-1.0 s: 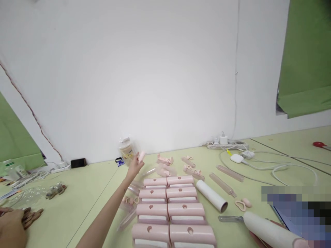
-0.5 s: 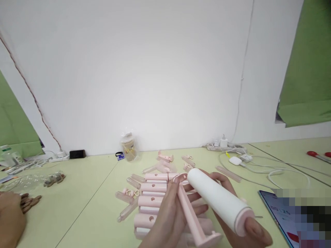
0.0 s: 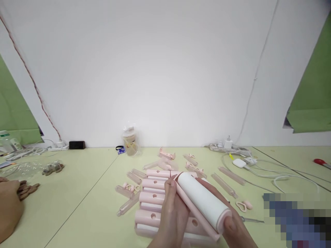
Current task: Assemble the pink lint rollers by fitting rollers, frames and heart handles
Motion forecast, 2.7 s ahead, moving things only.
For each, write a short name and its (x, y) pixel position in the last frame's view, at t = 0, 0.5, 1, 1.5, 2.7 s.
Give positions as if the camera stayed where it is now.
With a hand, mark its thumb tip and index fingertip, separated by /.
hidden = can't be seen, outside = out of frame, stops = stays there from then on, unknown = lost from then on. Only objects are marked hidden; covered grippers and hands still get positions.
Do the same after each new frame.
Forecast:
white lint roll: (202, 200) (188, 204) (187, 200) (188, 202) (199, 236)
pink roller frame: (195, 212) (194, 226) (200, 220) (201, 224) (204, 218)
left hand: (173, 178)/(181, 175) (176, 183)/(172, 176) (175, 180)/(176, 179) (174, 182)/(174, 179) outside/(151, 242)
right hand: (226, 217)/(198, 184) (208, 228)/(192, 195) (204, 218)/(215, 224) (206, 221)/(223, 231) (205, 223)/(202, 204)

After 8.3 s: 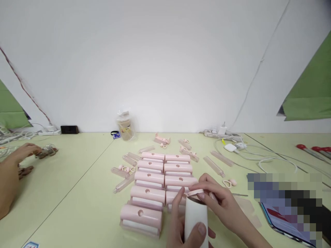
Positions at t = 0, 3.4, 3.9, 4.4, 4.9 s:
white lint roll: (196, 222) hidden hidden hidden (222, 200)
pink roller frame: (162, 140) (170, 147) (183, 143) (171, 177) (198, 206)
pink round end cap: (195, 193) hidden hidden hidden (242, 222)
left hand: (203, 217)/(180, 189) (166, 138)/(166, 136) (177, 148)/(181, 151) (174, 140)/(178, 147) (183, 167)/(192, 168)

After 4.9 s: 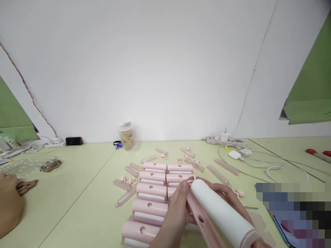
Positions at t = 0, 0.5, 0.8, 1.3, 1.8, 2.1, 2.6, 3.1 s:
white lint roll: (222, 214) (213, 216) (225, 208) (218, 206) (218, 195) (217, 194) (198, 208) (201, 206)
pink roller frame: (203, 220) (208, 225) (212, 227) (215, 226) (210, 213) (211, 211) (216, 227) (214, 222)
pink round end cap: (249, 239) (241, 238) (258, 220) (246, 217) hidden hidden hidden hidden
right hand: outside/(212, 189) outside/(200, 193) (255, 212)/(206, 185) (247, 209)/(208, 180) (238, 188)/(214, 177) (237, 196)/(222, 192) (223, 209)/(222, 222) (223, 224)/(221, 197)

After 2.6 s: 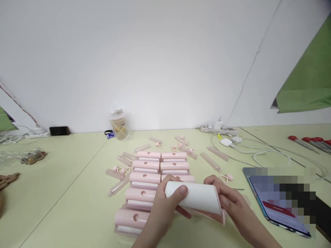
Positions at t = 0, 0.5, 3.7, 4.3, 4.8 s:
white lint roll: (130, 230) (130, 230) (130, 230) (142, 224) (151, 220)
pink roller frame: (134, 218) (134, 218) (134, 218) (145, 212) (152, 207)
clear roller cover: (129, 235) (129, 235) (129, 235) (142, 229) (150, 225)
white lint roll: (192, 196) (196, 193) (199, 247) (195, 232) (193, 223)
pink roller frame: (209, 214) (208, 208) (200, 230) (190, 227) (194, 210)
clear roller cover: (243, 203) (243, 203) outside (194, 237) (191, 228)
assembled pink roller head: (141, 198) (141, 198) (141, 198) (147, 193) (151, 189)
assembled pink roller head: (187, 205) (187, 205) (187, 205) (181, 202) (187, 191)
assembled pink roller head: (145, 180) (145, 180) (145, 180) (145, 180) (151, 174)
left hand: (186, 186)/(181, 188) (188, 184)/(183, 189) (134, 232)/(110, 191) unknown
right hand: (218, 196)/(215, 207) (215, 208)/(215, 184) outside/(187, 221) (200, 237)/(190, 189) (201, 221)/(187, 186)

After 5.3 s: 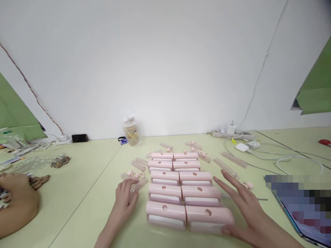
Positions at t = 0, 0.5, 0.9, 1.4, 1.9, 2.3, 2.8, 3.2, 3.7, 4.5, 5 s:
white lint roll: (208, 227) (205, 225) (221, 225) hidden hidden hidden hidden outside outside outside hidden
pink roller frame: (209, 214) (208, 213) (210, 214) outside outside outside outside (229, 246) (226, 246) (229, 243) (229, 243)
clear roller cover: (208, 231) (206, 229) (224, 230) outside hidden hidden hidden outside outside outside outside
translucent pink handle tube: (139, 185) (155, 186) (242, 187) (244, 202) (236, 216) (242, 224) (232, 224) (230, 218) (236, 227) (246, 234) (247, 232)
pink heart handle cap: (248, 185) (248, 185) (248, 185) (248, 185) (248, 185) (248, 185) (248, 185) (248, 185) (248, 185) (246, 184) (240, 211)
left hand: (137, 192)/(140, 182) (152, 199)/(150, 193) (216, 223)/(211, 199) outside/(227, 244) outside outside outside/(227, 247) outside/(225, 240) outside (281, 246)/(261, 230) (264, 231)/(258, 237)
right hand: (221, 224)/(214, 182) (216, 217)/(204, 193) (238, 171)/(228, 169) (251, 197)/(255, 213) (223, 214)/(250, 245) (226, 213)/(253, 247) (240, 217)/(237, 238) (234, 210)/(236, 232) (228, 215)/(239, 245) (246, 189)/(244, 187) (243, 206)/(243, 208)

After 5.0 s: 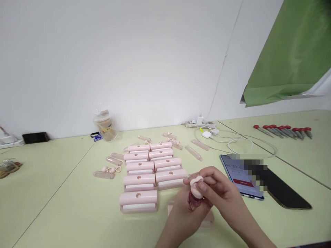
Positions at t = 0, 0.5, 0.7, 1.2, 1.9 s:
pink heart handle cap: (197, 185) (197, 191) (200, 191) (202, 193) (200, 193)
left hand: (212, 196)/(208, 202) (214, 198)/(209, 208) (213, 198)/(209, 204) (206, 209)/(207, 190) (204, 200)/(201, 193)
right hand: (198, 180)/(199, 182) (193, 194)/(186, 186) (192, 193)/(186, 189) (194, 192)/(189, 193) (193, 201)/(187, 194)

